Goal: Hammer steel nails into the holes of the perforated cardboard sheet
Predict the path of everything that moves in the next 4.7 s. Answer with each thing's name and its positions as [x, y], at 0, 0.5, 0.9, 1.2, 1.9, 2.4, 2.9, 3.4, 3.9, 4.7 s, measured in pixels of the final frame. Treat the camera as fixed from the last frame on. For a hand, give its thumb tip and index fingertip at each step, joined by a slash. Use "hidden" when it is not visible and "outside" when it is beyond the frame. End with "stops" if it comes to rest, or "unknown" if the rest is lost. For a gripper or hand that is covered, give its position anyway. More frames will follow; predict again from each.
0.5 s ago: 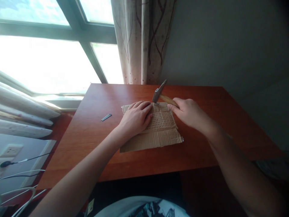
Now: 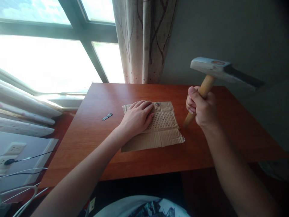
hammer with wooden handle: [209, 83] [219, 94] [218, 101] [221, 99] [222, 99] [228, 101] [228, 101] [226, 102] [227, 104] [229, 105]
steel nail: hidden hidden hidden hidden [109, 117] [109, 116] [110, 117] [120, 106] [152, 99] [153, 100]
left hand: [154, 114]/[155, 107] [153, 114]/[156, 107] [139, 106]/[140, 99] [109, 115]/[109, 114] [109, 118]/[109, 118] [109, 118]/[109, 117] [109, 118]/[110, 117] [121, 111]/[120, 109] [155, 101]/[155, 101] [154, 101]/[153, 101]
right hand: [191, 87]/[193, 100] [200, 93]/[198, 108] [197, 97]/[196, 113] [201, 96]/[199, 112] [200, 97]/[199, 114] [203, 97]/[202, 115] [203, 97]/[201, 115] [202, 97]/[201, 115] [202, 98]/[201, 116] [204, 99]/[201, 117]

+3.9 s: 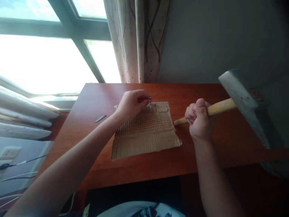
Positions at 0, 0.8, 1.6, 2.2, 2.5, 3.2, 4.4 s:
hammer with wooden handle: [228, 105] [230, 106] [179, 91] [163, 94] stops
steel nail: [147, 99] [148, 100] [149, 102] [148, 103] stops
left hand: [151, 102]/[150, 102] [149, 102]/[149, 102] [149, 103]/[150, 103] [149, 103]/[150, 104] [149, 103]/[150, 104] [149, 104]/[150, 105] [148, 112]/[150, 107]
right hand: [201, 99]/[199, 118] [202, 100]/[200, 118] [173, 100]/[182, 107] [166, 101]/[178, 109] [166, 102]/[176, 110] stops

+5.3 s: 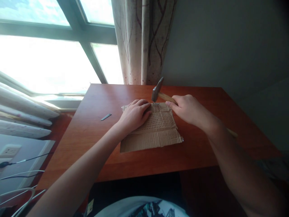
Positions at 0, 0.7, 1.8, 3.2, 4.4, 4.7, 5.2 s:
hammer with wooden handle: [164, 96] [164, 98] [218, 86] [214, 94] [216, 95] stops
steel nail: hidden hidden hidden [108, 116] [111, 109] [140, 99] [151, 101]
left hand: [151, 112]/[152, 106] [151, 112]/[152, 106] [151, 112]/[152, 106] [108, 116]/[108, 117] [114, 112]/[112, 111] [143, 104]/[142, 101] [151, 102]/[151, 102]
right hand: [166, 103]/[172, 109] [166, 104]/[173, 111] [198, 85]/[195, 101] [193, 92]/[195, 108] [192, 94]/[195, 110] stops

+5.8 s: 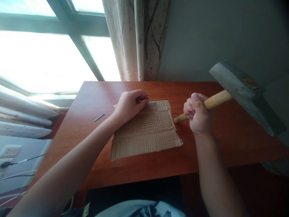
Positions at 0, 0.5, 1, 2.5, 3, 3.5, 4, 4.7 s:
hammer with wooden handle: [224, 96] [215, 94] [166, 94] [161, 92] [162, 87] [160, 93] [159, 95] [158, 98]
left hand: [147, 101]/[147, 101] [147, 102]/[148, 102] [147, 102]/[148, 103] [145, 118]/[149, 108] stops
right hand: [193, 94]/[197, 112] [189, 92]/[191, 110] [168, 103]/[180, 110] [163, 99]/[174, 107] [165, 95]/[177, 104] [163, 98]/[174, 106] [162, 101]/[171, 109] [162, 103]/[170, 111]

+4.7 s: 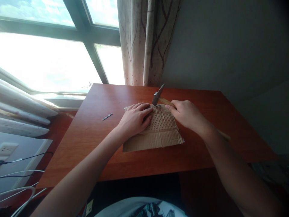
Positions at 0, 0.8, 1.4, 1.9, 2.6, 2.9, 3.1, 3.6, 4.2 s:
hammer with wooden handle: [164, 101] [217, 97] [215, 96] [214, 96] [216, 97] [216, 97] [216, 98] [220, 98] [220, 98]
steel nail: hidden hidden hidden [109, 116] [111, 114] [128, 102] [149, 101] [152, 104] [152, 104]
left hand: [151, 116]/[155, 110] [151, 117]/[154, 108] [110, 114]/[110, 113] [110, 117]/[109, 118] [111, 116]/[111, 116] [131, 107]/[129, 105] [151, 104]/[151, 104] stops
right hand: [167, 106]/[174, 112] [199, 94]/[196, 107] [197, 93]/[195, 106] [194, 95]/[194, 107] [195, 96]/[195, 108] [195, 96]/[194, 108] [195, 97]/[195, 109] [197, 96]/[197, 109] [197, 97]/[197, 109]

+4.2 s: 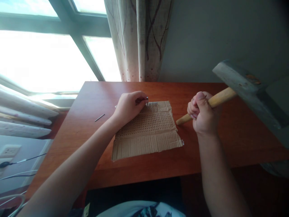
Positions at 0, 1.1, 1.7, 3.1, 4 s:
hammer with wooden handle: [228, 93] [213, 91] [169, 95] [163, 89] [161, 95]
right hand: [199, 93]/[199, 107] [194, 90]/[190, 105] [170, 103]/[179, 111] [166, 98]/[173, 107] [165, 102]/[169, 108]

